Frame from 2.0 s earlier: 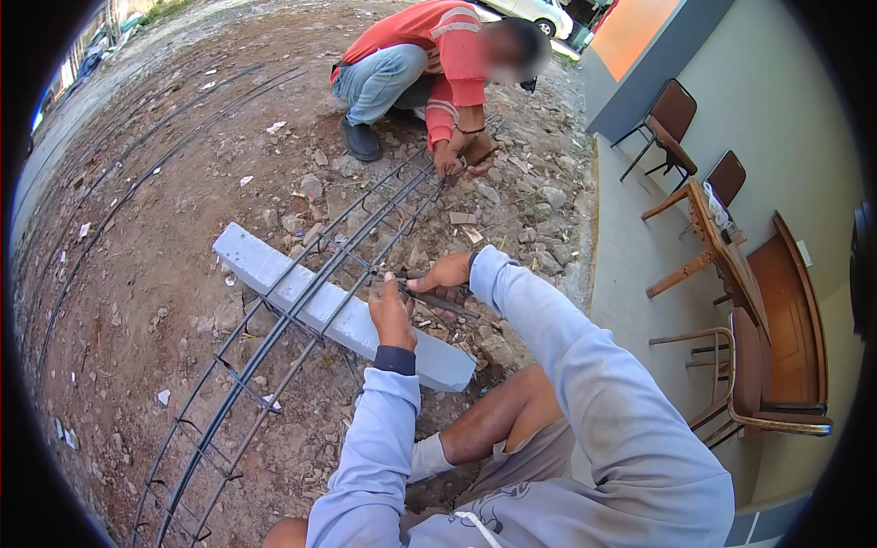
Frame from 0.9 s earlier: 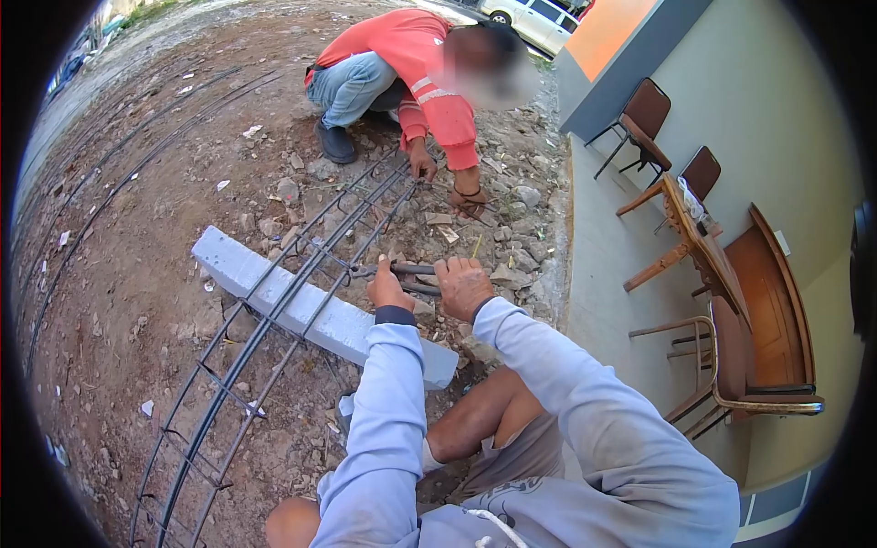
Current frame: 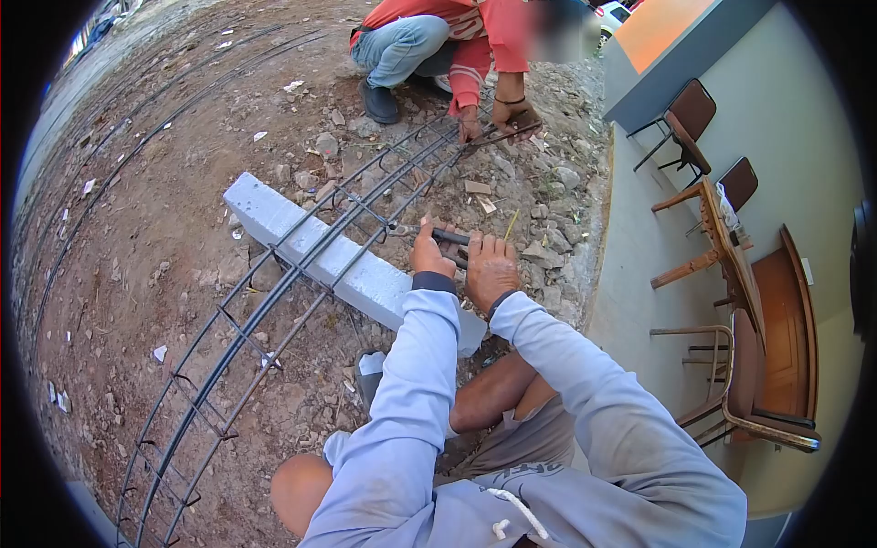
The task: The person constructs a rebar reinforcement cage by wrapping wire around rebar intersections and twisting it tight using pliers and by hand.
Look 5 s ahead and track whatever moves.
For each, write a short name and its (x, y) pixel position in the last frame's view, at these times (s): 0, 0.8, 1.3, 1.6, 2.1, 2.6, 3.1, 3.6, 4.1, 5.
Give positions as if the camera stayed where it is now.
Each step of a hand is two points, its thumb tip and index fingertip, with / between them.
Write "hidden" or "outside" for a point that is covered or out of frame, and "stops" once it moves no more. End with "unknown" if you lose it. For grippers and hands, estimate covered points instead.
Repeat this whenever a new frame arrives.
dark metal pliers: (448, 244) (447, 243) (446, 242) (457, 257) (449, 247) (446, 264) (450, 259) (443, 254) (446, 257) (453, 262)
left hand: (424, 219)/(432, 223) (420, 219)/(431, 220) (419, 215)/(432, 220) (422, 225)/(438, 229) (421, 226)/(438, 231) (420, 230)/(431, 239) (419, 232)/(429, 240) (423, 246)/(412, 246) (418, 254)/(420, 256) (415, 229)/(424, 235)
right hand: (475, 264)/(480, 236) (468, 273)/(477, 231) (476, 254)/(478, 240) (457, 269)/(467, 280) (471, 270)/(473, 226) (460, 285)/(463, 278) (455, 275)/(468, 282) (452, 267)/(460, 277) (451, 282)/(448, 272) (448, 275)/(464, 291)

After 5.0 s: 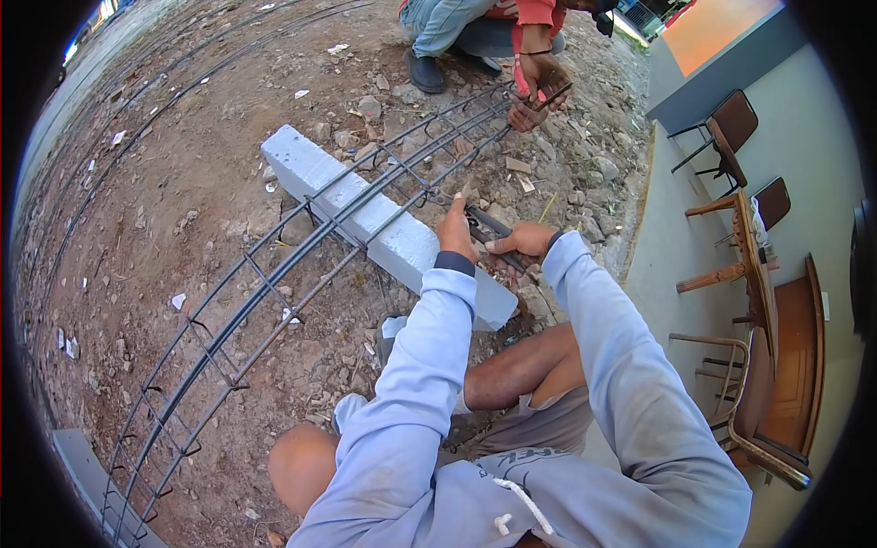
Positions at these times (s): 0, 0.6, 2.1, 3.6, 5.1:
dark metal pliers: (492, 233) (491, 209) (491, 219) (483, 237) (485, 257)
left hand: (456, 195)/(465, 203) (458, 180)/(471, 186) (463, 191)/(471, 194) (445, 203)/(460, 210) (479, 227)/(482, 236)
right hand: (486, 245)/(499, 263) (520, 218)/(529, 183) (516, 241)/(518, 219) (495, 255)/(491, 265) (510, 292)/(504, 264)

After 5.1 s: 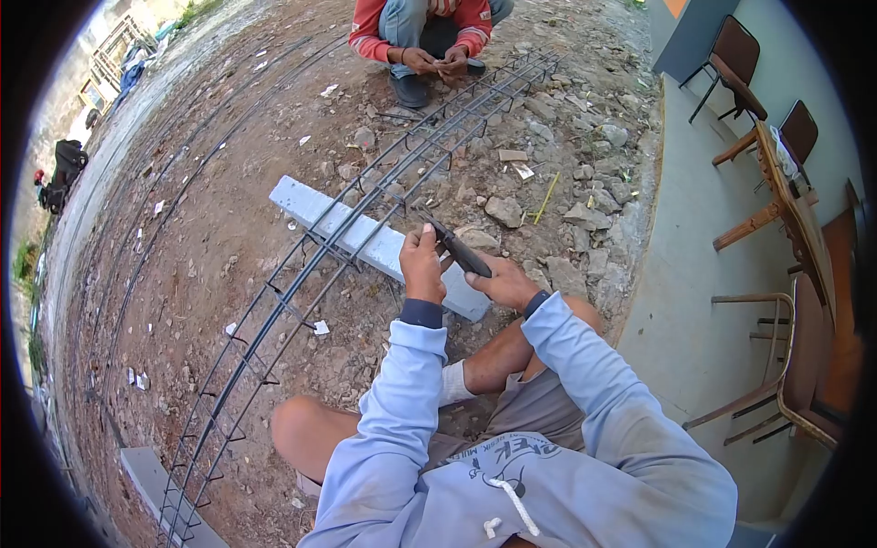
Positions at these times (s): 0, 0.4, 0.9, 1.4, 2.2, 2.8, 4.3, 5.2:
dark metal pliers: (459, 251) (458, 231) (428, 277) (457, 289) stops
thin piece of tie wire: (426, 260) (449, 290) (400, 290) (429, 231) (363, 189) (344, 251) (449, 158) (452, 157)
left hand: (427, 226)/(434, 233) (408, 276)/(418, 278) (386, 280)/(394, 279) (418, 227)/(425, 229) (353, 184)/(361, 187) (329, 243)/(343, 250) (448, 155)/(439, 148) (454, 149)/(449, 157)
right hand: (469, 279)/(466, 254) (466, 243)/(460, 232) (444, 285)/(452, 252) (507, 204)/(501, 199) (502, 194)/(502, 191) (512, 207)/(504, 212) (454, 158)/(450, 157) (455, 159)/(455, 163)

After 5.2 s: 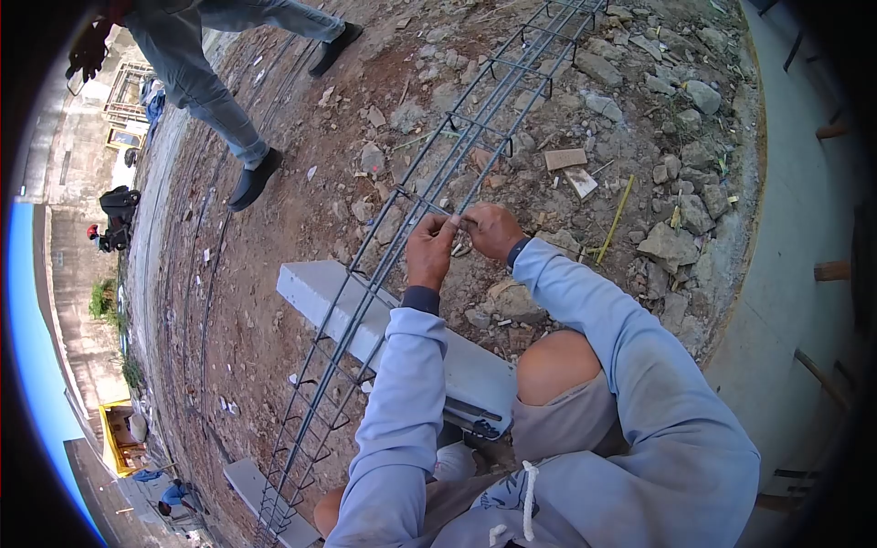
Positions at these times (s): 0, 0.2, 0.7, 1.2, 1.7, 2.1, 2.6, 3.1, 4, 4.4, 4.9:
left hand: (455, 218)/(454, 226) (459, 227)/(443, 226) (454, 230)/(442, 231) (452, 226)/(448, 221) (434, 221)/(432, 210) (444, 216)/(446, 215) (438, 222)/(445, 219) (442, 220)/(438, 213) (451, 240)/(457, 217) (440, 242)/(429, 210) (440, 245)/(435, 216)
right hand: (465, 222)/(468, 224) (465, 223)/(466, 223) (459, 221)/(470, 223) (454, 221)/(468, 226) (454, 222)/(469, 221) (452, 221)/(469, 224) (455, 221)/(470, 221) (453, 221)/(468, 223) (478, 255)/(483, 249) (469, 259)/(471, 255) (469, 212)/(480, 208)

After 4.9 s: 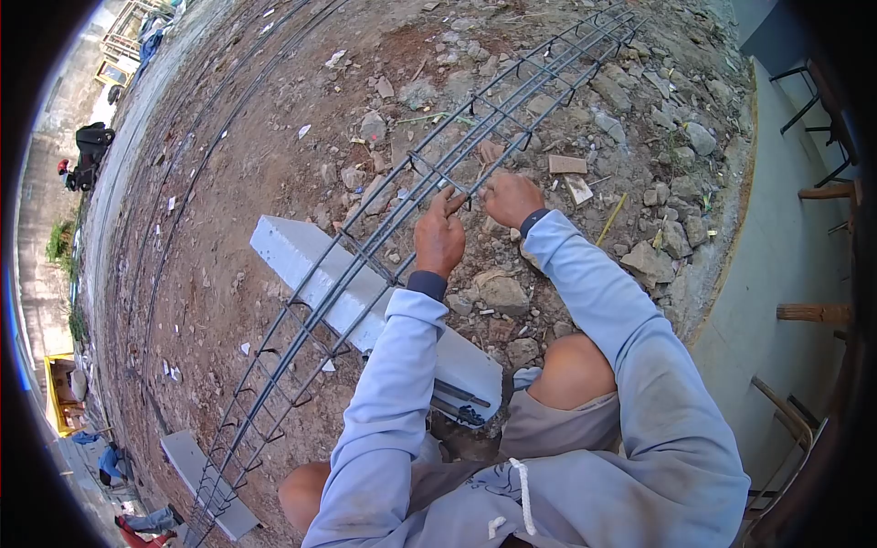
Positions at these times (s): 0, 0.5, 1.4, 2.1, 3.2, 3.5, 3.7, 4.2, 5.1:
dark metal pliers: (459, 399) (459, 399) (442, 340) (507, 206) (522, 242) (522, 241) (532, 234) (539, 221) (541, 222)
thin piece of tie wire: (471, 195) (475, 204) (434, 224) (462, 200) (469, 207) stops
left hand: (450, 218)/(451, 188) (457, 228)/(468, 197) (421, 229)/(430, 220) (471, 225)/(468, 209) (478, 208)/(499, 208) (476, 199)/(499, 196) (494, 193)/(506, 196) (489, 183)/(509, 195) (498, 193)/(523, 196)
right hand: (482, 192)/(491, 192) (480, 229)/(485, 230) (471, 351)/(467, 326) (533, 235)/(527, 187) (511, 255)/(521, 256) (511, 255)/(526, 254) (524, 260)/(548, 226) (576, 245)/(572, 222) (565, 247)/(565, 202)

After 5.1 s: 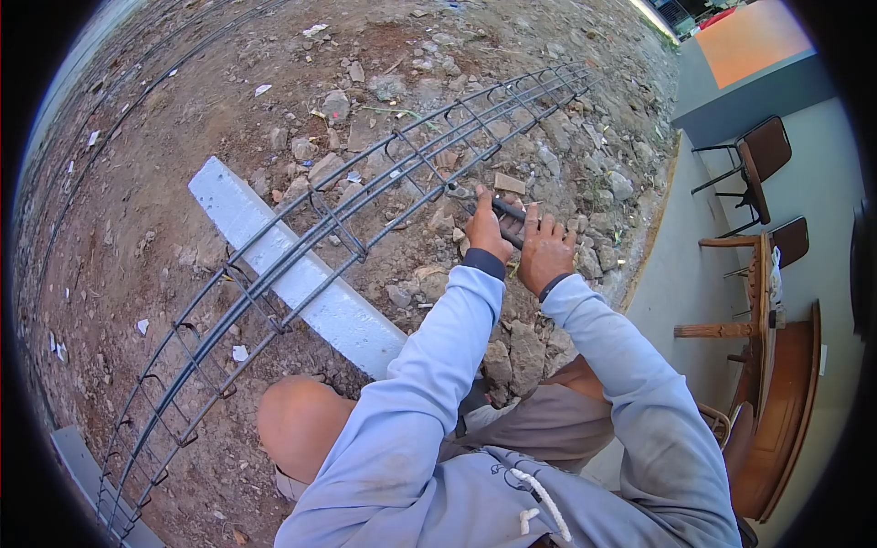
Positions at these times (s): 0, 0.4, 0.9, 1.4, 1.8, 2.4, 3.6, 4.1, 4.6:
dark metal pliers: (508, 221) (506, 226) (502, 227) (507, 204) (504, 209) (505, 231) (498, 236) (496, 220) (500, 232)
left hand: (478, 187)/(496, 196) (476, 190)/(494, 205) (473, 190)/(485, 200) (472, 182)/(488, 189) (484, 183)/(494, 192) (476, 187)/(488, 194) (465, 192)/(472, 202) (461, 192)/(474, 198) (460, 190)/(471, 195)
right hand: (531, 243)/(538, 205) (524, 251)/(529, 237) (514, 260)/(534, 221) (539, 220)/(550, 186) (536, 223)/(540, 209) (514, 257)/(525, 252) (507, 271)/(520, 252) (520, 257)/(527, 216) (504, 253)/(510, 262)

